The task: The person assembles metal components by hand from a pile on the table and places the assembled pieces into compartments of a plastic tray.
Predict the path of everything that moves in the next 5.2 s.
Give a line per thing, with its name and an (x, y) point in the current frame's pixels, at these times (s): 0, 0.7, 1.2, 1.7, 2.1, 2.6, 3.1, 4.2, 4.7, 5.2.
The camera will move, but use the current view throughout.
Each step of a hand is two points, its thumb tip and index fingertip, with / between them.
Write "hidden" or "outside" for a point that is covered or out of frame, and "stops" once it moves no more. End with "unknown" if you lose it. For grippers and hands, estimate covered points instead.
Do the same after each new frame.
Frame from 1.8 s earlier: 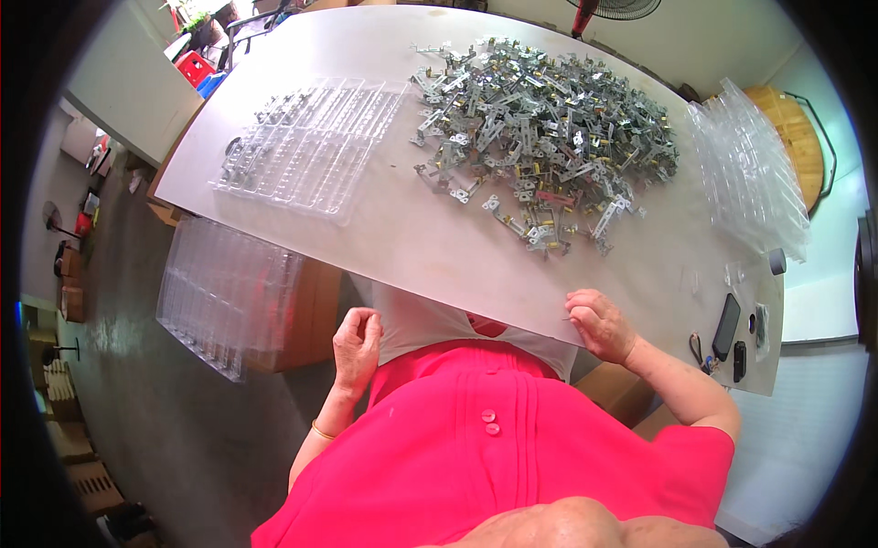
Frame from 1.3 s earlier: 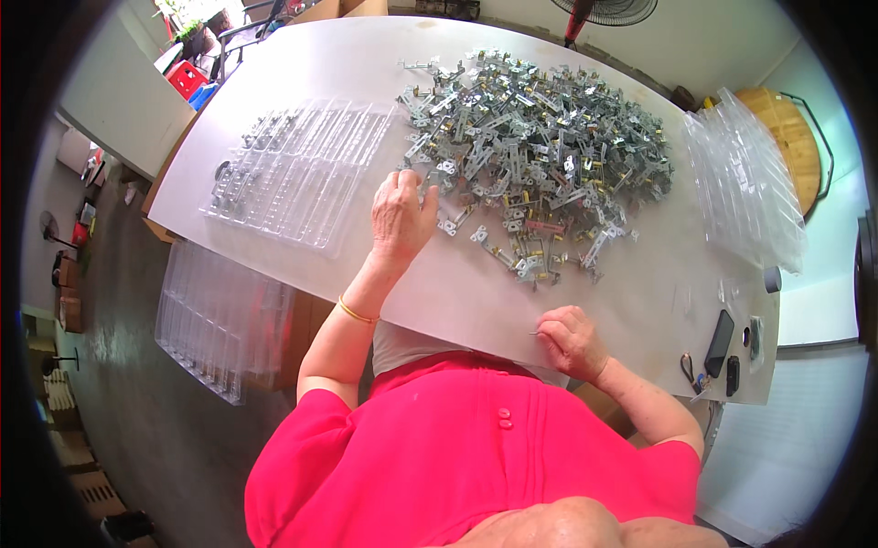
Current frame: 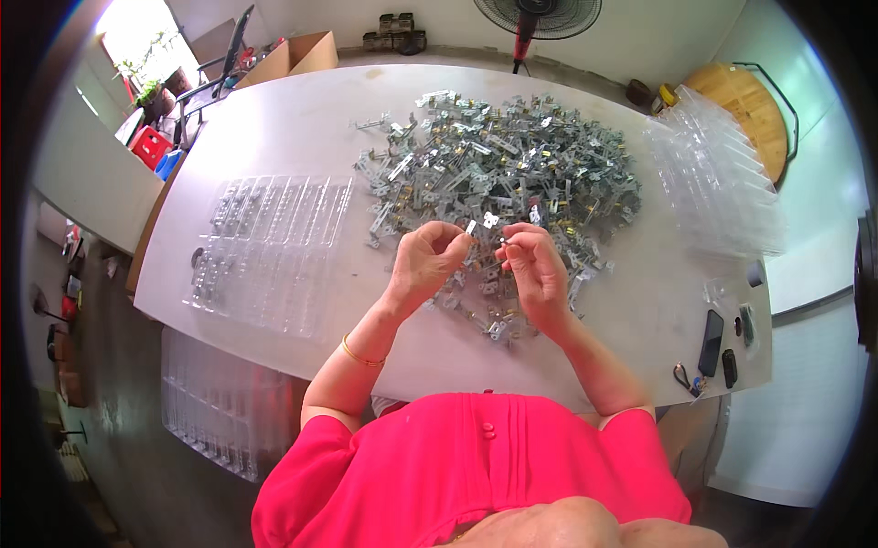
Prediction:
silver metal bracket with brass fitting: (479, 227) (451, 273) (463, 274) (465, 262) (470, 204) (478, 208) (475, 206) (470, 203) (474, 205) (481, 211)
small dark metal pin tool: (503, 241) (603, 310) (582, 316) (496, 222) (481, 189) (493, 193) (497, 198) (496, 192) (494, 194) (493, 203)
left hand: (466, 239)/(463, 245) (448, 249)/(458, 255) (466, 253)/(478, 264) (457, 237)/(464, 249) (460, 194)/(469, 207) (469, 195)/(477, 209) (469, 198)/(471, 212) (452, 189)/(464, 204) (458, 192)/(463, 208) (478, 205)/(474, 218)
right hand: (509, 252)/(508, 248) (610, 318)/(605, 317) (589, 327)/(585, 324) (502, 236)/(499, 229) (492, 196)/(495, 194) (501, 201)/(506, 198) (502, 205)/(506, 201) (505, 202)/(508, 196) (503, 204)/(505, 199) (511, 202)/(498, 201)

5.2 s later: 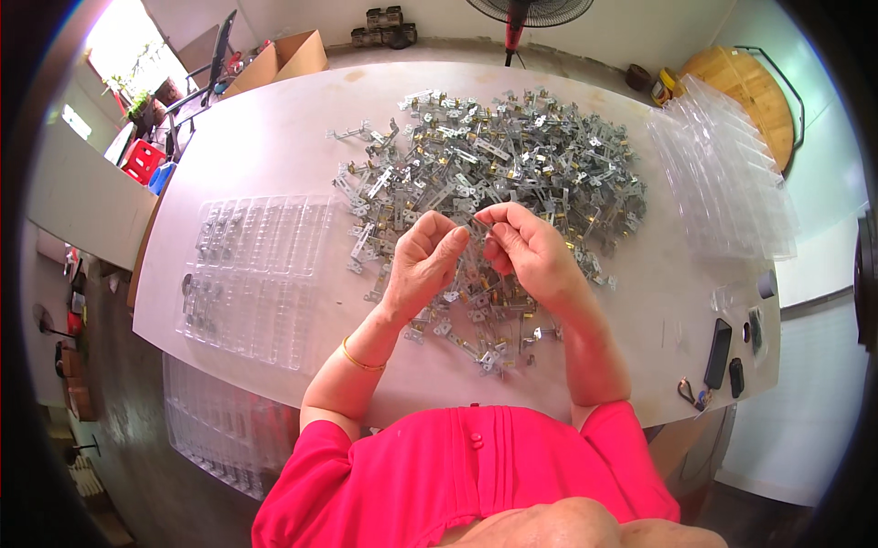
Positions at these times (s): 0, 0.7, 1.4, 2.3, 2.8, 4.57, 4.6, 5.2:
silver metal bracket with brass fitting: (465, 233) (470, 241) (472, 218) (458, 231) (464, 231) (467, 236) (467, 236) (491, 256)
small dark metal pin tool: (479, 223) (497, 208) (516, 191) (467, 226) hidden hidden hidden (477, 233)
left hand: (461, 229)/(457, 241) (458, 230)/(459, 246) (450, 225)/(465, 193) (446, 220)/(456, 245) (466, 238)/(460, 253) (453, 236)/(449, 258) (455, 237)/(450, 259) (483, 272)/(464, 270)
right hand: (499, 222)/(485, 220) (495, 233)/(497, 233) (523, 197)/(510, 200) (478, 228)/(480, 225) (478, 233)/(481, 222) (488, 226)/(475, 222) (487, 226)/(473, 223) (486, 229)/(484, 229)

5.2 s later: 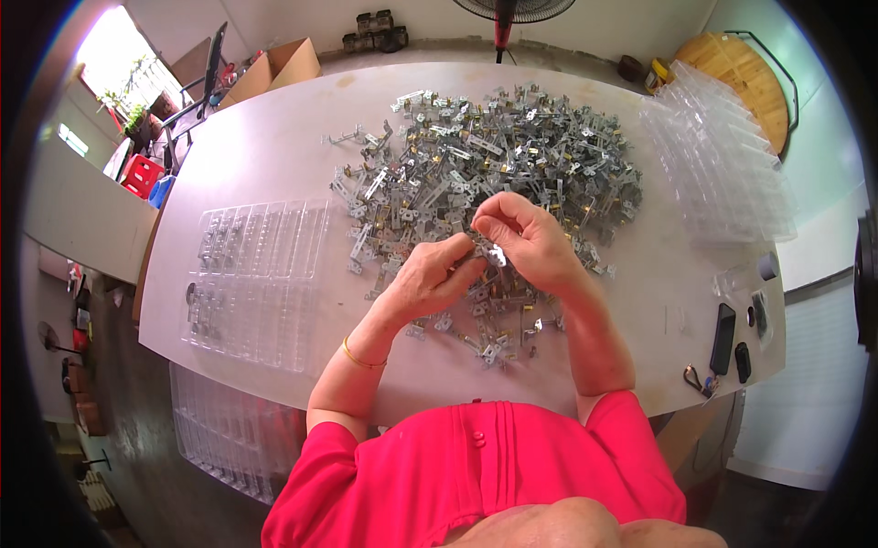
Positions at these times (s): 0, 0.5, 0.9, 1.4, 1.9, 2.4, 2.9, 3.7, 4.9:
silver metal bracket with brass fitting: (487, 249) (468, 238) (475, 231) (452, 219) (454, 236) (479, 263) (457, 269) (205, 312) hidden
small dark metal pin tool: (472, 227) (470, 223) (483, 199) (468, 217) (466, 223) hidden hidden hidden (559, 217)
left hand: (480, 266)/(461, 265) (473, 249)/(459, 247) (474, 247)/(481, 242) (457, 232)/(459, 230) (459, 243)/(448, 232) (473, 287)/(476, 276) (449, 296)/(438, 280) (222, 313)/(218, 316) (304, 313)/(299, 315)
right hand: (481, 223)/(478, 223) (480, 222)/(480, 224) (496, 198)/(494, 197) (480, 220)/(480, 215) (478, 228)/(482, 221) (491, 226)/(483, 224) (472, 235)/(466, 234) (465, 254)/(459, 254) (558, 232)/(557, 214)

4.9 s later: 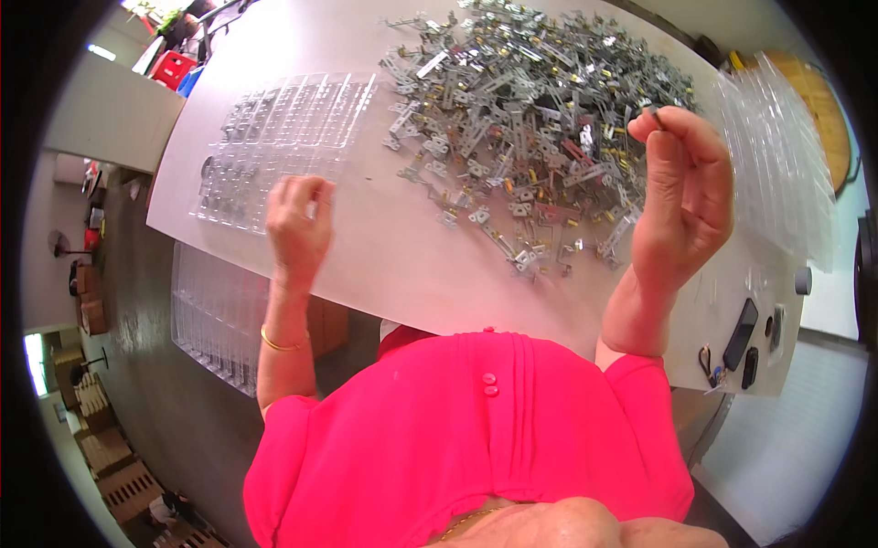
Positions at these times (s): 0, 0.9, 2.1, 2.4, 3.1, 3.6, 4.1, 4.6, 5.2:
silver metal bracket with brass fitting: (502, 242) (520, 230) (567, 106) (565, 105) (564, 108) (585, 132) (559, 91) (559, 99) (584, 127)
small dark metal pin tool: (656, 118) (663, 138) (590, 103) (586, 103) (569, 109) (636, 98) (587, 106) (585, 107) hidden
left hand: (328, 185)/(323, 186) (494, 234)/(492, 227) (556, 130)/(549, 99) (554, 129)/(543, 100) (544, 127)/(552, 94) (571, 144)/(577, 114) (547, 110)/(547, 96) (545, 120)/(538, 88) (564, 135)/(571, 107)
right hand: (651, 134)/(655, 114) (660, 147)/(669, 137) (600, 115)/(603, 110) (597, 116)/(600, 110) (581, 118)/(587, 104) (629, 110)/(628, 106) (595, 117)/(596, 118) (594, 119)/(598, 120) (620, 125)/(600, 115)

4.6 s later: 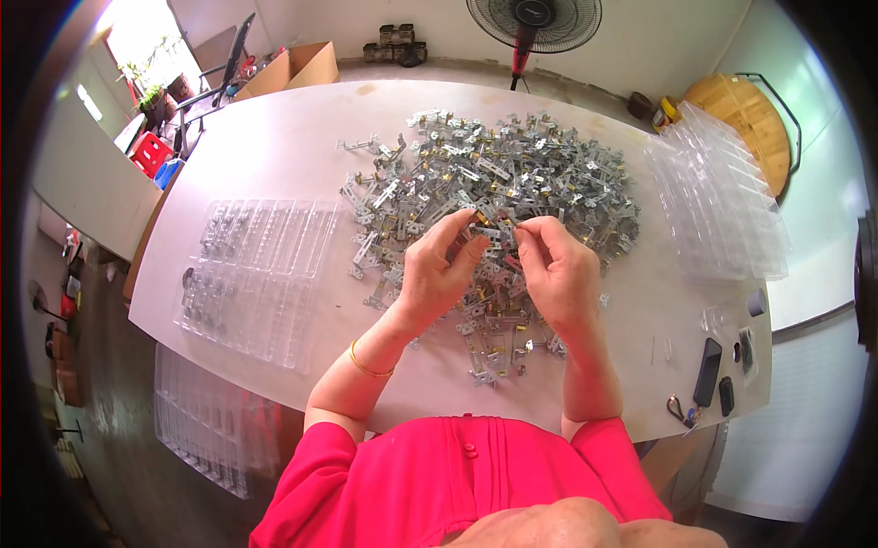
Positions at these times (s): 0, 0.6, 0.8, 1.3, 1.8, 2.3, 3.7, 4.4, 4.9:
silver metal bracket with brass fitting: (490, 223) (516, 244) (519, 251) (502, 240) (514, 219) (456, 228) (516, 255) (499, 243) (507, 249)
small dark metal pin tool: (513, 226) hidden hidden hidden hidden (515, 226) hidden (508, 247) (511, 236)
left hand: (481, 241)/(473, 213) (499, 252)/(501, 227) (511, 265)/(510, 240) (495, 262)/(491, 232) (447, 230)/(465, 186) (460, 220)/(480, 230) (487, 251)/(479, 251) (487, 241)/(490, 252) (491, 252)/(490, 249)
right hand: (522, 235)/(525, 235) (546, 233)/(528, 227) (542, 234)/(534, 239) (530, 240)/(531, 235) (561, 211)/(553, 213) (519, 226)/(515, 230) (500, 245)/(500, 235) (514, 253)/(514, 253) (517, 251)/(516, 241)

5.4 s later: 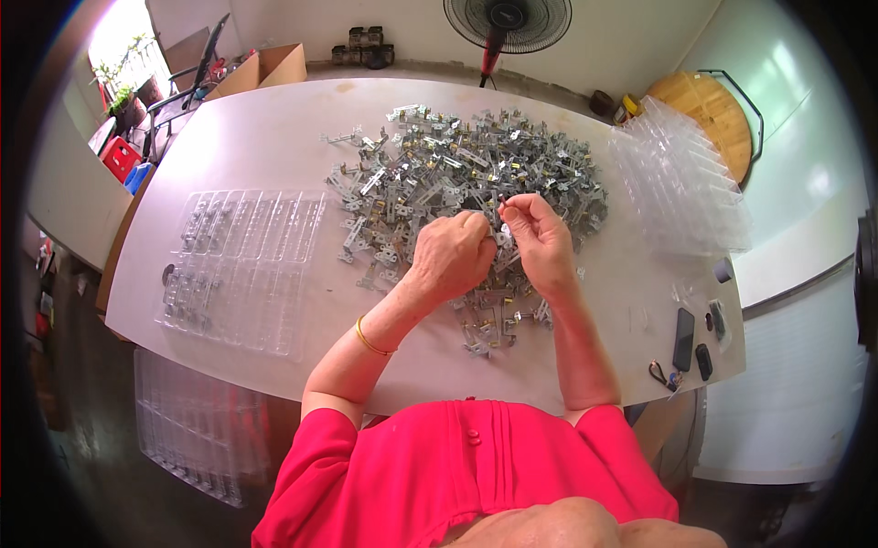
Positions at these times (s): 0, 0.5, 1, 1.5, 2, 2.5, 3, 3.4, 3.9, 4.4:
silver metal bracket with brass fitting: (501, 236) (496, 230) (503, 219) (495, 223) (518, 217) (514, 238) (230, 205) (215, 219) stops
small dark metal pin tool: (501, 203) (509, 214) (517, 212) (527, 209) (538, 206) (594, 223) (625, 234) (613, 269) stops
left hand: (483, 237)/(477, 238) (486, 239)/(488, 221) (493, 239)/(497, 215) (490, 238)/(490, 202) (499, 247)/(508, 216) (503, 259)/(495, 243) (229, 217)/(226, 218) (222, 227)/(217, 228) stops
right hand: (506, 210)/(503, 208) (517, 217)/(512, 220) (532, 221)/(533, 218) (510, 232)/(513, 233) (547, 213)/(547, 208) (530, 217)/(524, 216) (626, 242)/(622, 243) (613, 275)/(611, 279) stops

